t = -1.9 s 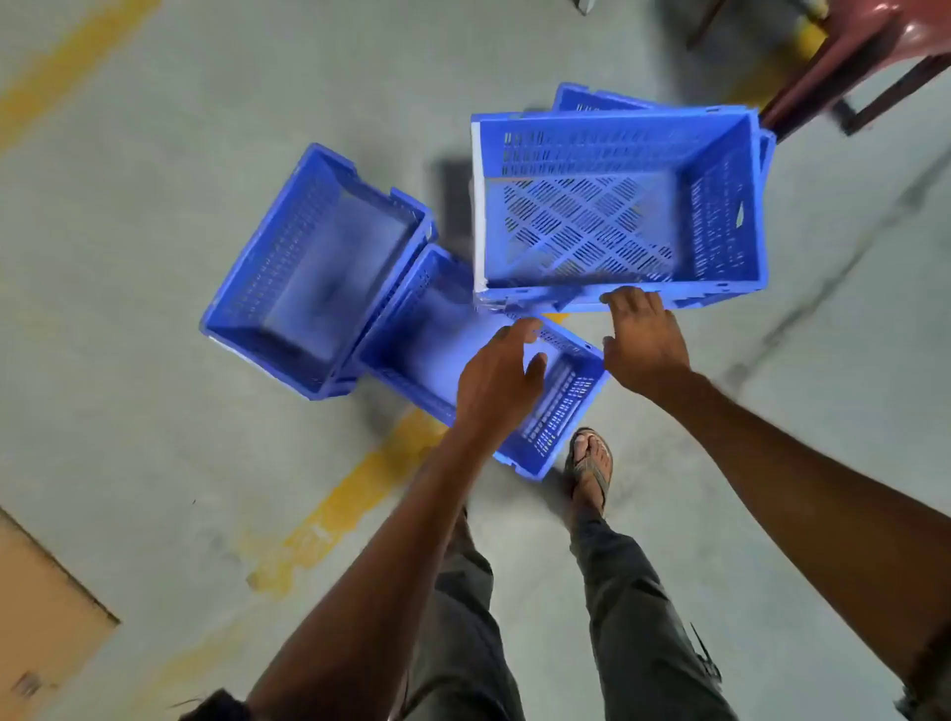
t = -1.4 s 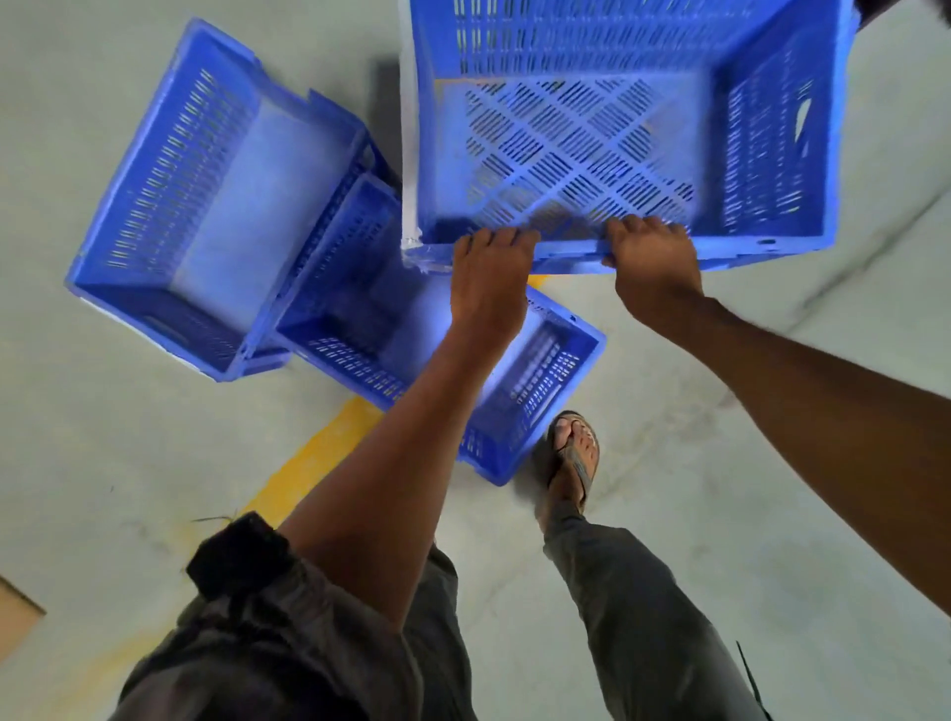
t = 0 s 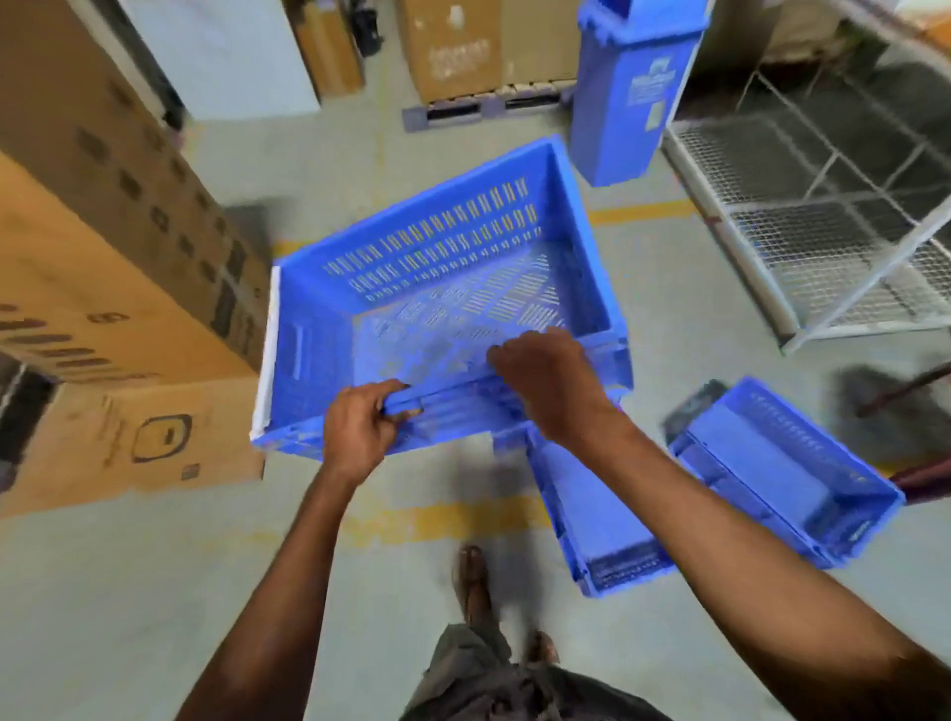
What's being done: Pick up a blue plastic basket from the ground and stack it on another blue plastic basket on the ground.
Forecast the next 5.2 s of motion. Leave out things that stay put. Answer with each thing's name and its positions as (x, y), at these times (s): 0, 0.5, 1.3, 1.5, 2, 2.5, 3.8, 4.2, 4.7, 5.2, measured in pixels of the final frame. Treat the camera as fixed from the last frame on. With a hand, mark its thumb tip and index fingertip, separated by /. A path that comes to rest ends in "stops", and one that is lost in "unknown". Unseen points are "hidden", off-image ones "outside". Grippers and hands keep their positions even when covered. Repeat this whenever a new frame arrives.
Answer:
blue lattice-bottom basket with white edge: (443, 305) (58, 557) outside outside outside outside outside outside outside outside
left hand: (398, 419)/(389, 411) (63, 643)/(45, 635) outside outside outside outside outside outside outside outside
right hand: (495, 386)/(495, 375) (52, 536)/(32, 554) outside outside outside outside outside outside outside outside

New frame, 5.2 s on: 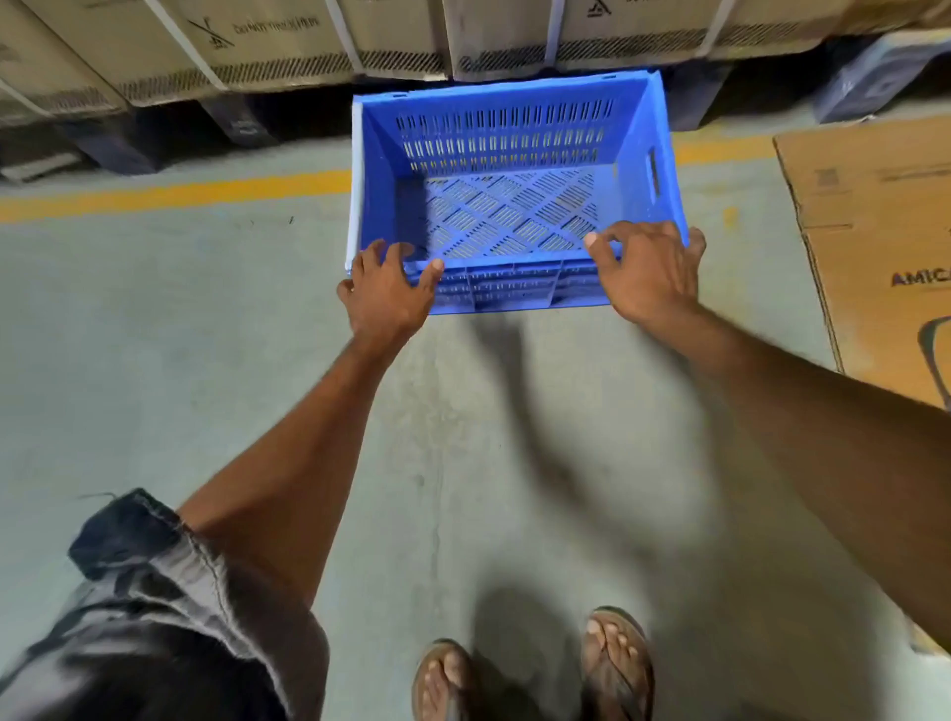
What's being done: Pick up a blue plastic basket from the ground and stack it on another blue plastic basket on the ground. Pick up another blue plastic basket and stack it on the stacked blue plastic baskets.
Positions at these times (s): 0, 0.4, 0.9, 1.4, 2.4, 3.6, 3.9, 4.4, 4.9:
left hand: (436, 259)/(409, 254) (521, 240)/(447, 215) unknown
right hand: (599, 237)/(611, 253) outside unknown

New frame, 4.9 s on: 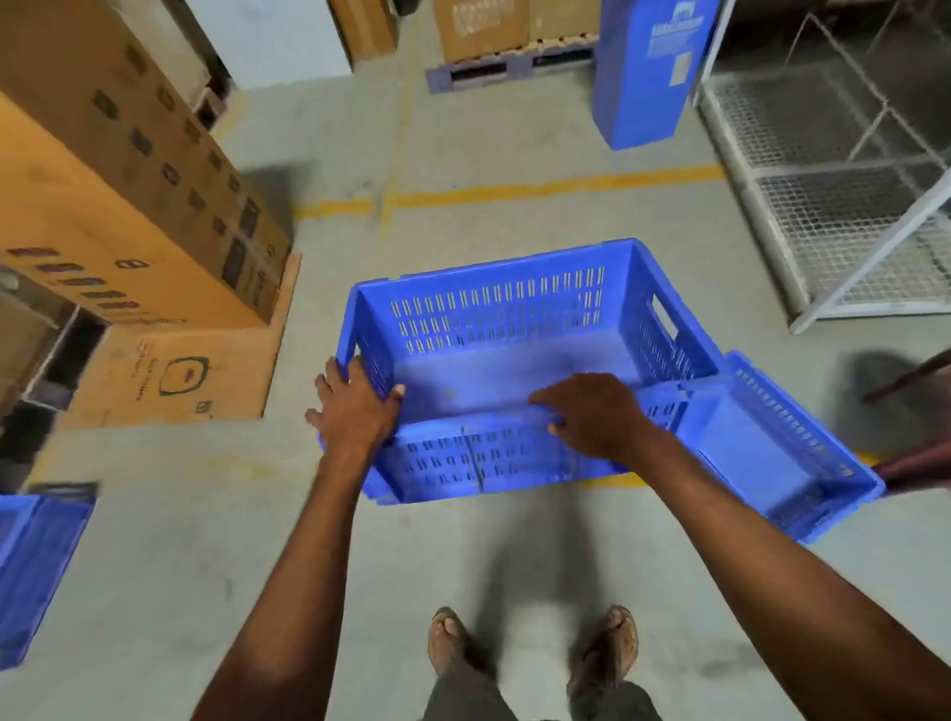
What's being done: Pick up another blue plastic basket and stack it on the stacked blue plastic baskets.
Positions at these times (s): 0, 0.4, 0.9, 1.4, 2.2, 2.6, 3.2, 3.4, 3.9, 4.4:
blue solid-bottom basket: (528, 369) (329, 342) (116, 406) outside outside outside outside outside outside outside
left hand: (401, 389)/(366, 361) (124, 494)/(128, 504) outside outside outside outside outside outside outside outside
right hand: (546, 422)/(525, 400) (305, 389)/(279, 368) (89, 367)/(94, 349) (7, 373)/outside outside outside outside outside outside outside

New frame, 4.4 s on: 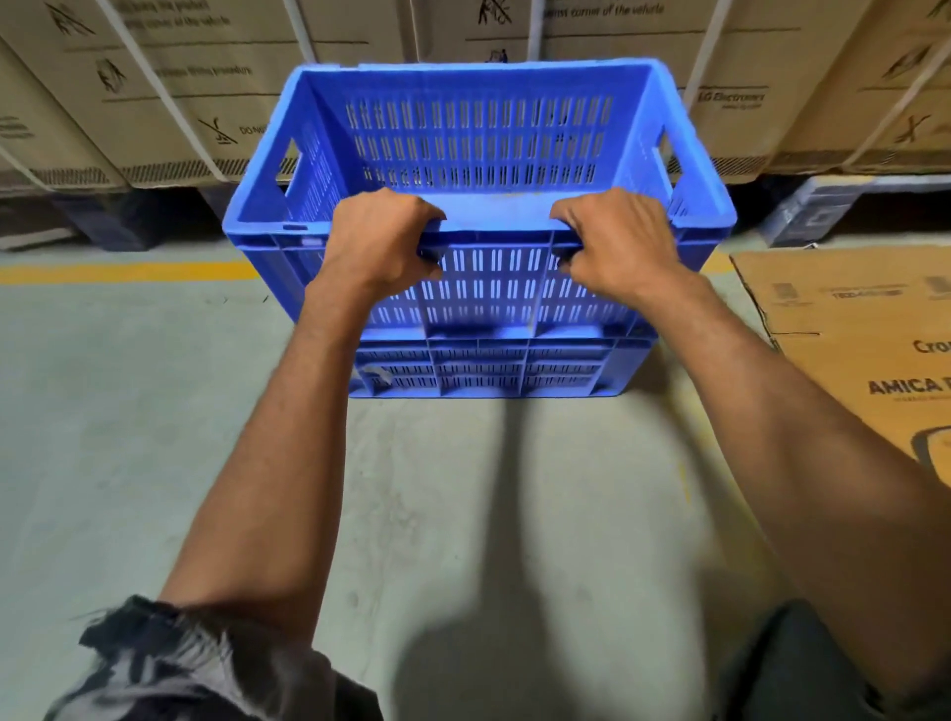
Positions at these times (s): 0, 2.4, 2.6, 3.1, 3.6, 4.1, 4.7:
blue solid-bottom basket: (483, 205) hidden (485, 254) stops

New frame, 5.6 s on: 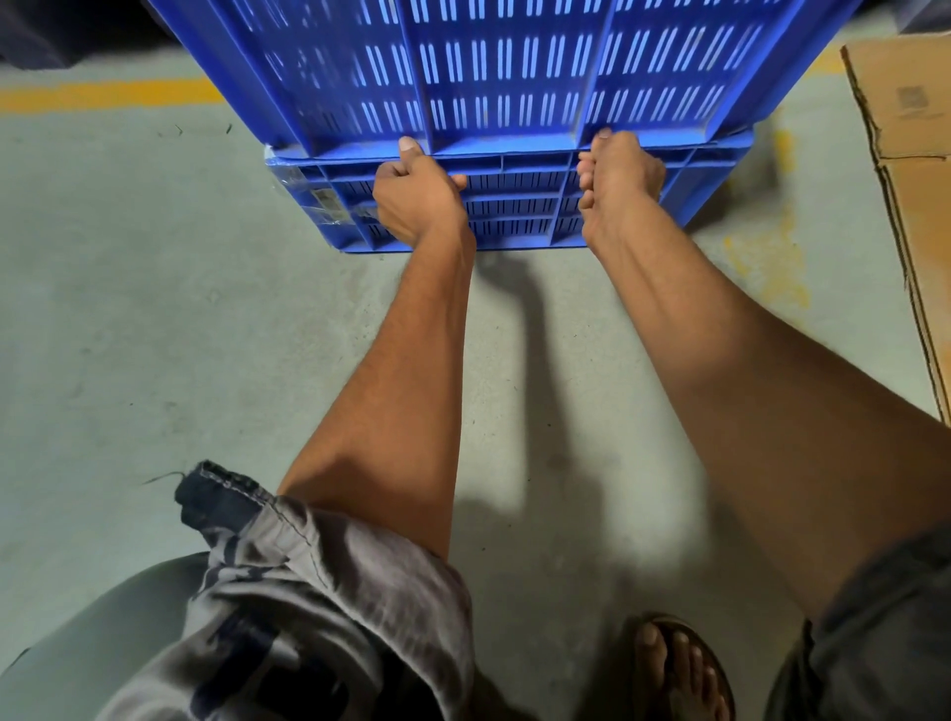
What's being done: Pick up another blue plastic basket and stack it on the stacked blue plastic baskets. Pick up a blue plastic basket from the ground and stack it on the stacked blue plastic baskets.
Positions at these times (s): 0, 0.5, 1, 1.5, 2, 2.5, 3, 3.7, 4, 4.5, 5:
left hand: (405, 151)/(423, 178) (408, 154)/(426, 176) (409, 106)/(403, 90) unknown
right hand: (596, 157)/(581, 159) (602, 162)/(587, 159) (636, 69)/(588, 114) unknown

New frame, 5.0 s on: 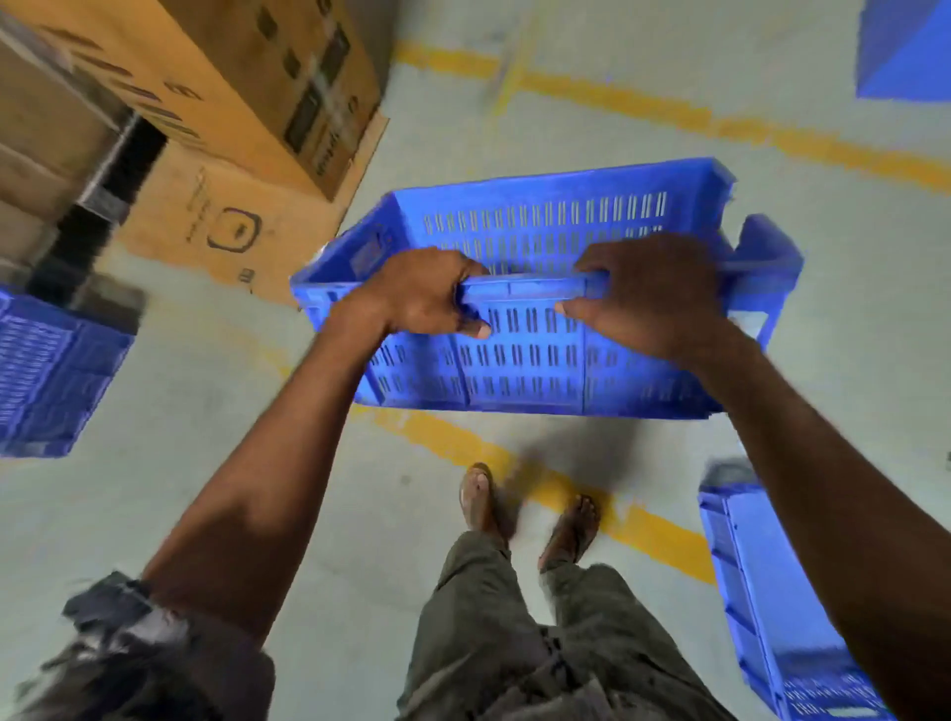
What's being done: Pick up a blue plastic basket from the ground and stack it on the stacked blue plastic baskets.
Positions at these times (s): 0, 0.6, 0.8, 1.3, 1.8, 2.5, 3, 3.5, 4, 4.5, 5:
blue basket with broken handle: (547, 290) (135, 293) (22, 360) outside outside outside outside outside outside outside outside
left hand: (491, 335)/(470, 312) (22, 458)/outside outside outside outside outside outside outside outside outside outside
right hand: (563, 306)/(589, 273) (170, 387)/(137, 369) (13, 426)/outside outside outside outside outside outside outside outside outside

